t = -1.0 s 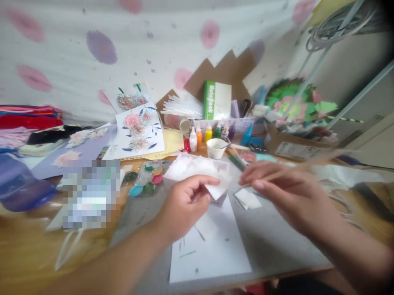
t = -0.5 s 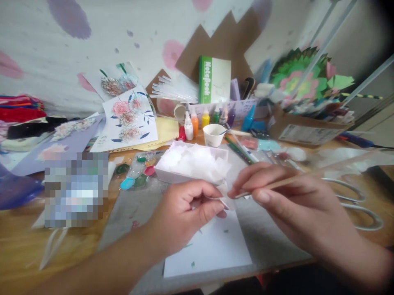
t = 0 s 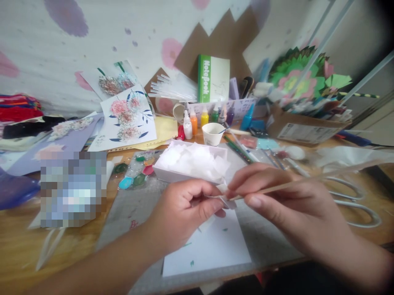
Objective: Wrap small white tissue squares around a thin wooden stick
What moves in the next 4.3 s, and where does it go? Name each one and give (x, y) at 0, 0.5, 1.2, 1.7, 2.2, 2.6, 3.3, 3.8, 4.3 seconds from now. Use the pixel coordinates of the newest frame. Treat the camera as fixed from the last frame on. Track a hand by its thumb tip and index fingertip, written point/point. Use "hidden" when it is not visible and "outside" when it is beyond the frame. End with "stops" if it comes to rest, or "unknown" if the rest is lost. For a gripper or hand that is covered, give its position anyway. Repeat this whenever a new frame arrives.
thin wooden stick: (299, 181) (291, 172) (245, 114) (211, 119) (264, 163) (261, 163) (277, 171) (299, 176) (303, 182)
white tissue square stack: (226, 200) (226, 204) (230, 217) (227, 211) (216, 195) (222, 194) (214, 195) (217, 199) (223, 199)
left hand: (224, 200)/(224, 210) (224, 201)/(225, 205) (228, 216)/(227, 209) (226, 206)/(219, 210) (215, 187)/(206, 206) (224, 215)/(228, 190) (225, 204)/(212, 201) (226, 203)/(214, 205) (224, 197)/(220, 203)
right hand: (242, 200)/(236, 210) (243, 191)/(241, 197) (210, 131)/(213, 135) (188, 136)/(189, 140) (235, 181)/(234, 186) (239, 173)/(236, 175) (247, 185)/(248, 188) (251, 197)/(252, 200) (253, 201)/(250, 207)

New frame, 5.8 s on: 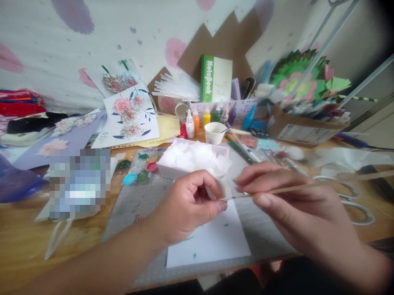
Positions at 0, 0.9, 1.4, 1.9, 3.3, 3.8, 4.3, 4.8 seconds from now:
thin wooden stick: (308, 186) (311, 184) (307, 188) (297, 199) (302, 188) (301, 185) (302, 186) (304, 188)
white tissue square stack: (224, 190) (224, 191) (227, 195) (224, 201) (226, 200) stops
left hand: (230, 205)/(215, 200) (230, 207)/(215, 203) (234, 210)/(218, 209) (228, 196)/(209, 211) (229, 192)/(211, 207) (229, 192)/(212, 207) (230, 192)/(211, 207) (233, 204)/(216, 206)
right hand: (247, 196)/(246, 199) (247, 198)/(248, 201) (240, 201)/(241, 207) (237, 210)/(233, 213) (239, 206)/(236, 208) (242, 205)/(237, 204) (239, 206)/(237, 209) (239, 205)/(237, 208)

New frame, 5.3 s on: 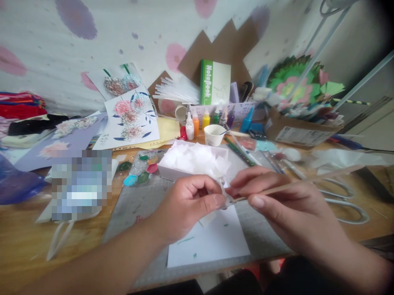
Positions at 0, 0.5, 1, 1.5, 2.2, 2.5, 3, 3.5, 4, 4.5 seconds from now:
thin wooden stick: (295, 184) (299, 184) (306, 190) (303, 183) (304, 183) (305, 184) (302, 188) (289, 205) (286, 167) (294, 155)
white tissue square stack: (227, 197) (227, 196) (228, 196) (227, 195) (227, 196) (227, 195) (227, 195) (223, 193) (232, 187) (240, 171)
single white tissue square: hidden hidden hidden hidden hidden hidden hidden hidden (219, 191) (214, 180)
left hand: (229, 198)/(220, 206) (229, 198)/(224, 206) (233, 203)/(227, 209) (231, 201)/(225, 207) (231, 201)/(224, 207) (232, 202)/(223, 208) (230, 200)/(220, 206) (226, 200)/(220, 204) (218, 195)/(212, 200) (206, 182)/(201, 189)
right hand: (242, 200)/(239, 201) (243, 199)/(240, 201) (241, 201)/(239, 199) (243, 198)/(237, 198) (242, 199)/(237, 198) (242, 198)/(236, 199) (239, 198)/(237, 204) (235, 199)/(228, 204) (249, 178)/(251, 182) (264, 158)/(266, 162)

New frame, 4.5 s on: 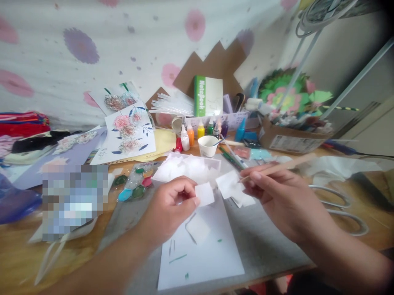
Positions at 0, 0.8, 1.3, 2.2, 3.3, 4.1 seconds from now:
thin wooden stick: (278, 168) (275, 182) (263, 192) (262, 198) (266, 199) (267, 198)
white tissue square stack: (229, 184) (220, 203) (210, 208) stops
left hand: (197, 196)/(192, 204) (197, 207)/(204, 205) (209, 210)/(209, 215) (210, 212)/(203, 216) stops
right hand: (250, 171)/(253, 175) (243, 191)/(245, 193) (226, 206)/(225, 212) (224, 212)/(220, 219) (225, 211)/(220, 222) (226, 210)/(221, 224)

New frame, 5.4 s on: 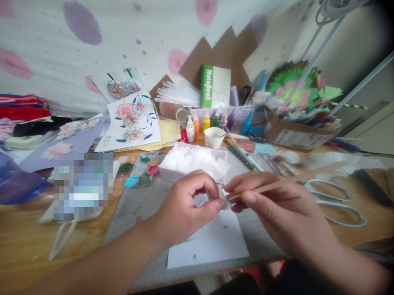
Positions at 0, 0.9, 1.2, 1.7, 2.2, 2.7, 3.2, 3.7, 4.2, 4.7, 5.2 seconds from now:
thin wooden stick: (286, 181) (285, 180) (284, 179) (287, 181) (286, 180) (286, 180) (289, 182) (301, 208) (289, 178) (288, 158) (286, 162)
white tissue square stack: (223, 196) (225, 196) (224, 196) (225, 197) (224, 196) (224, 196) (224, 195) (222, 194) (221, 189) (232, 173) (230, 176)
single white tissue square: hidden hidden hidden hidden hidden hidden hidden hidden hidden (199, 164) (183, 159)
left hand: (223, 201)/(216, 203) (224, 201)/(219, 203) (224, 201)/(217, 204) (225, 201)/(218, 204) (224, 201)/(218, 203) (225, 202)/(218, 204) (224, 200)/(217, 203) (224, 199)/(220, 205) (208, 188)/(206, 198) (191, 168)/(188, 178) (184, 160)/(187, 152)
right hand: (242, 196)/(241, 205) (239, 196)/(239, 205) (240, 195)/(242, 203) (240, 196)/(240, 208) (241, 196)/(241, 204) (242, 196)/(242, 206) (240, 196)/(239, 206) (236, 199)/(227, 202) (238, 187)/(236, 191) (254, 165)/(254, 169) (255, 167)/(254, 171)

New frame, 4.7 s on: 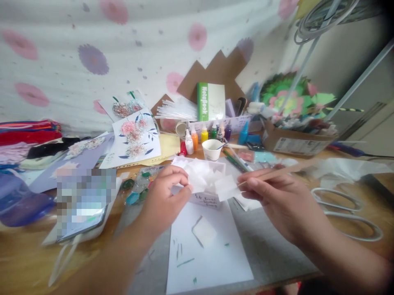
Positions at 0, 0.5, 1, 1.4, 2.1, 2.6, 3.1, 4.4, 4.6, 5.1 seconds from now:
thin wooden stick: (279, 172) (277, 176) (263, 186) (264, 185) (268, 184) (262, 204) (260, 204) (275, 197) (274, 198) (270, 199)
white tissue square stack: (227, 188) (225, 191) (215, 210) (211, 204) (213, 206) (213, 210) (211, 213) (217, 215) (218, 220) (220, 224)
single white tissue square: (196, 179) (181, 174) hidden hidden hidden hidden hidden hidden hidden hidden
left hand: (188, 183)/(186, 194) (182, 176)/(184, 166) (222, 215)/(219, 197) (218, 210)/(212, 190) (219, 210)/(216, 195) (222, 216)/(218, 203) (224, 220)/(218, 210) (224, 218)/(218, 221) (225, 219)/(219, 222) (225, 222)/(219, 225)
right hand: (247, 179)/(248, 183) (247, 182)/(248, 186) (235, 198)/(234, 198) (237, 198)/(239, 202) (239, 199)/(239, 204) (229, 212)/(227, 217) (230, 215)/(225, 214) (234, 213)/(230, 213) (232, 213)/(230, 214) (230, 214)/(226, 214)

